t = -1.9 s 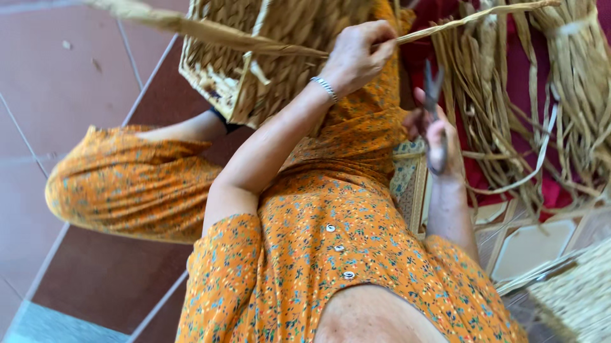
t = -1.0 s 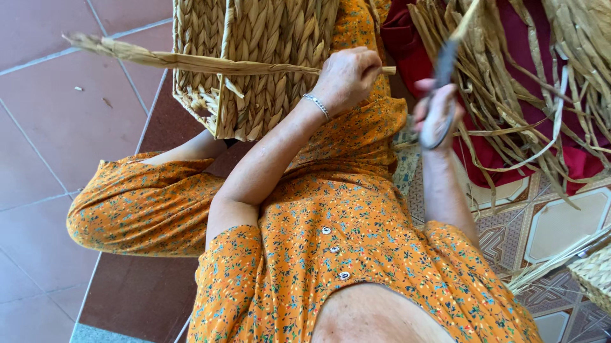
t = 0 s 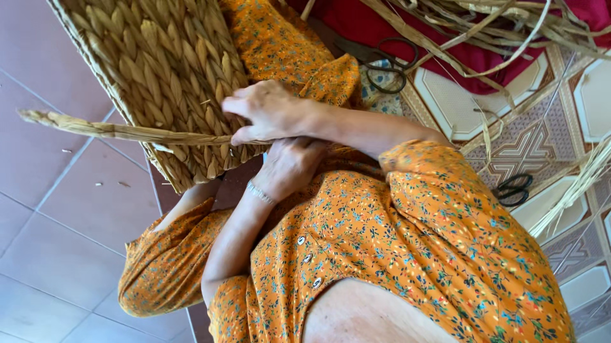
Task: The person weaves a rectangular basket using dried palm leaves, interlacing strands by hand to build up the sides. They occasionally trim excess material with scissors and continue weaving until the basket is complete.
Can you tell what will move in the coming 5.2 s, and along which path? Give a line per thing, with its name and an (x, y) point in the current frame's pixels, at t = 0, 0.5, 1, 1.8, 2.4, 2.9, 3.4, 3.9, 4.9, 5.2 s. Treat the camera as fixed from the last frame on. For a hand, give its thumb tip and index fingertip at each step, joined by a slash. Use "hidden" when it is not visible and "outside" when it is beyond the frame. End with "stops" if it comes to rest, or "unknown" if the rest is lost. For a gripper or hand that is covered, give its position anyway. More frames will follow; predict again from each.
long tapered dried leaf strand: (191, 138) (221, 129) (221, 126) (221, 121) (229, 120) (227, 118) (227, 122) (227, 106) (173, 98) (176, 99)
pale dried leaf strand: hidden hidden (487, 7) outside outside outside hidden hidden hidden hidden
left hand: (318, 151)/(329, 138) (202, 132)/(199, 115) (199, 123)/(198, 115) (201, 115)/(204, 107) (209, 115)/(207, 106) (204, 113)/(203, 104) (207, 117)/(206, 109) (207, 103)/(208, 94) (191, 103)/(187, 95) (192, 104)/(184, 104)
right hand: (235, 139)/(230, 111) (273, 138)/(274, 132) (477, 8)/(483, 3) outside (472, 2)/outside (464, 5)/outside unknown

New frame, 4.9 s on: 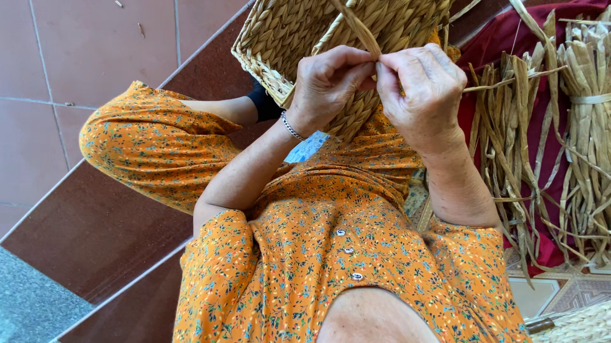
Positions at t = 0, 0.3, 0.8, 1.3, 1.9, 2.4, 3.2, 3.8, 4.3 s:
long tapered dried leaf strand: (374, 52) (372, 55) (375, 64) (368, 65) (360, 75) (385, 37) outside (488, 50) (389, 111)
thin dried leaf strip: hidden hidden hidden hidden hidden (488, 55) (485, 96) (483, 125) (483, 125)
left hand: (369, 67)/(372, 59) (367, 68)/(365, 62) (366, 75)/(366, 64) (360, 75)/(362, 65) (351, 60)/(347, 53) (213, 6)/(228, 10) outside (433, 121)/(443, 58) (360, 92)/(371, 85)
right hand: (387, 60)/(389, 64) (385, 62)/(390, 67) (388, 70)/(387, 69) (375, 75)/(377, 65) (387, 80)/(381, 82) (574, 55)/(557, 63) outside outside (462, 79)/(461, 84)

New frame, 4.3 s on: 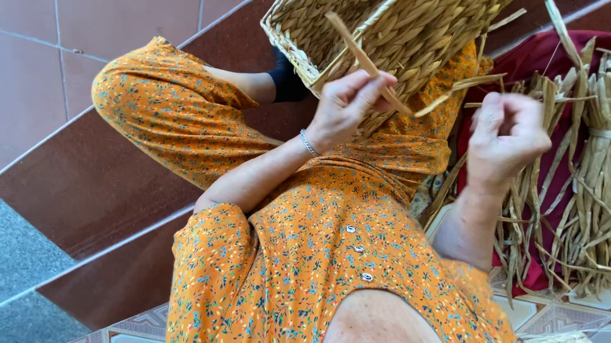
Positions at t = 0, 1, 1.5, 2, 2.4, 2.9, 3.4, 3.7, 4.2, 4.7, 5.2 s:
rectangular woven basket: (382, 43) (406, 15) (415, 18) outside outside outside outside (420, 4) (404, 9) stops
long tapered dried leaf strand: (406, 110) (455, 105) (459, 109) (458, 109) (450, 115) (450, 117) (457, 119) (449, 119) (455, 106) stops
left hand: (381, 84)/(393, 80) (347, 34)/(342, 34) (352, 43)/(353, 34) (359, 49)/(357, 41) (358, 51)/(357, 43) (356, 42)/(360, 39) (354, 52)/(362, 48) (358, 48)/(366, 43) (363, 47)/(367, 40) (365, 46)/(369, 39) (342, 32)/(344, 34)
right hand: (487, 92)/(484, 97) (392, 48)/(392, 51) (383, 54)/(388, 58) (371, 48)/(374, 54) (368, 49)/(373, 58) (366, 48)/(372, 53) (367, 59)/(371, 64) (374, 51)/(381, 59) (380, 47)/(384, 49) (376, 41)/(381, 48) (373, 55)/(379, 51)

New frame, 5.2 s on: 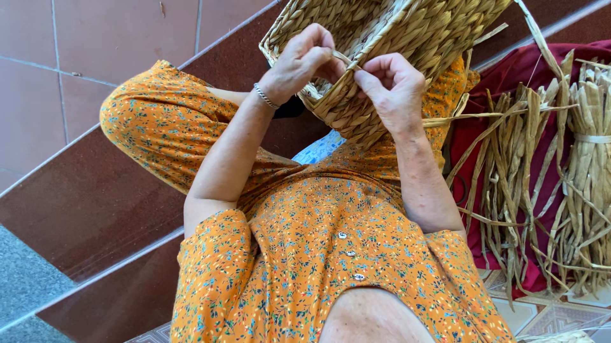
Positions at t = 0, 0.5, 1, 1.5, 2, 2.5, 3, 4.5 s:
rectangular woven basket: (384, 38) (389, 36) (385, 37) (386, 41) (385, 45) (387, 45) (386, 43) (371, 65)
long tapered dried leaf strand: (439, 122) (443, 120) (441, 124) (440, 125) (445, 122) (444, 124) (374, 108) (428, 65)
left hand: (328, 51)/(330, 52) (349, 92)/(355, 79) (351, 73)/(352, 56) (350, 68)/(346, 65) (349, 74)/(347, 58) (349, 81)/(343, 46) (338, 87)/(341, 47) (315, 24)/(317, 31)
right hand: (360, 72)/(365, 68) (356, 65)/(367, 65) (362, 81)/(368, 79) (361, 96)/(370, 100) (376, 113)/(386, 122) (377, 124)/(385, 135) (374, 139)/(377, 144) (489, 83)/(488, 79)

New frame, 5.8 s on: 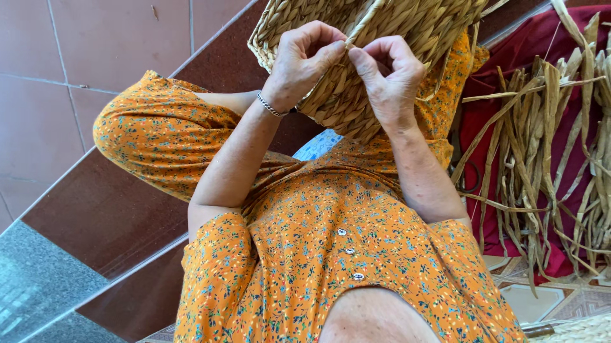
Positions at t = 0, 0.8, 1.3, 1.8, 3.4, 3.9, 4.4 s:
long tapered dried leaf strand: (425, 95) (432, 81) (345, 45) (391, 70) (262, 21) (270, 23) (307, 23)
left hand: (343, 47)/(344, 42) (340, 40)/(348, 36) (318, 24)/(323, 24) (344, 54)/(344, 15) outside/(213, 4) unknown
right hand: (356, 50)/(366, 54) (356, 48)/(358, 51) (356, 53)/(358, 51) (405, 74)/(412, 74) (357, 50)/(365, 49) (346, 60)/(355, 56) (352, 55)/(359, 57)

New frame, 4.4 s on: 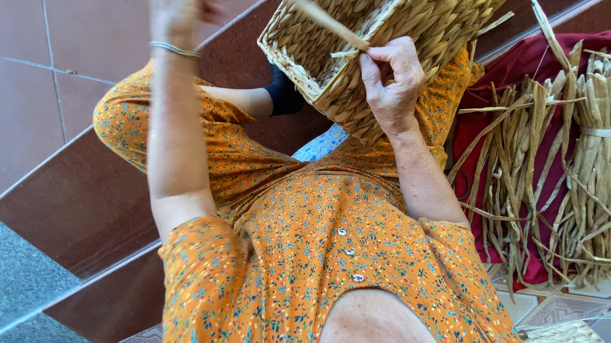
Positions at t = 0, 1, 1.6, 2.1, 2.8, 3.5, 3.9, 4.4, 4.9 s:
long tapered dried leaf strand: (320, 17) (265, 21) (306, 16) (317, 12) (337, 11) (329, 7) (370, 82) (407, 122) (399, 112)
left hand: outside (230, 27)/(224, 23) (318, 35)/(320, 28) (333, 47)/(333, 41) (350, 53)/(347, 47) (347, 41)/(347, 45) (357, 46)/(351, 44) (353, 50)/(354, 46) (370, 47)/(352, 46)
right hand: (364, 52)/(372, 55) (353, 57)/(368, 54) (352, 59)/(366, 56) (354, 60)/(368, 56) (356, 61)/(373, 54) (350, 66)/(362, 68) (396, 110)/(399, 111) (464, 178)/(466, 175) (435, 140)/(446, 126)

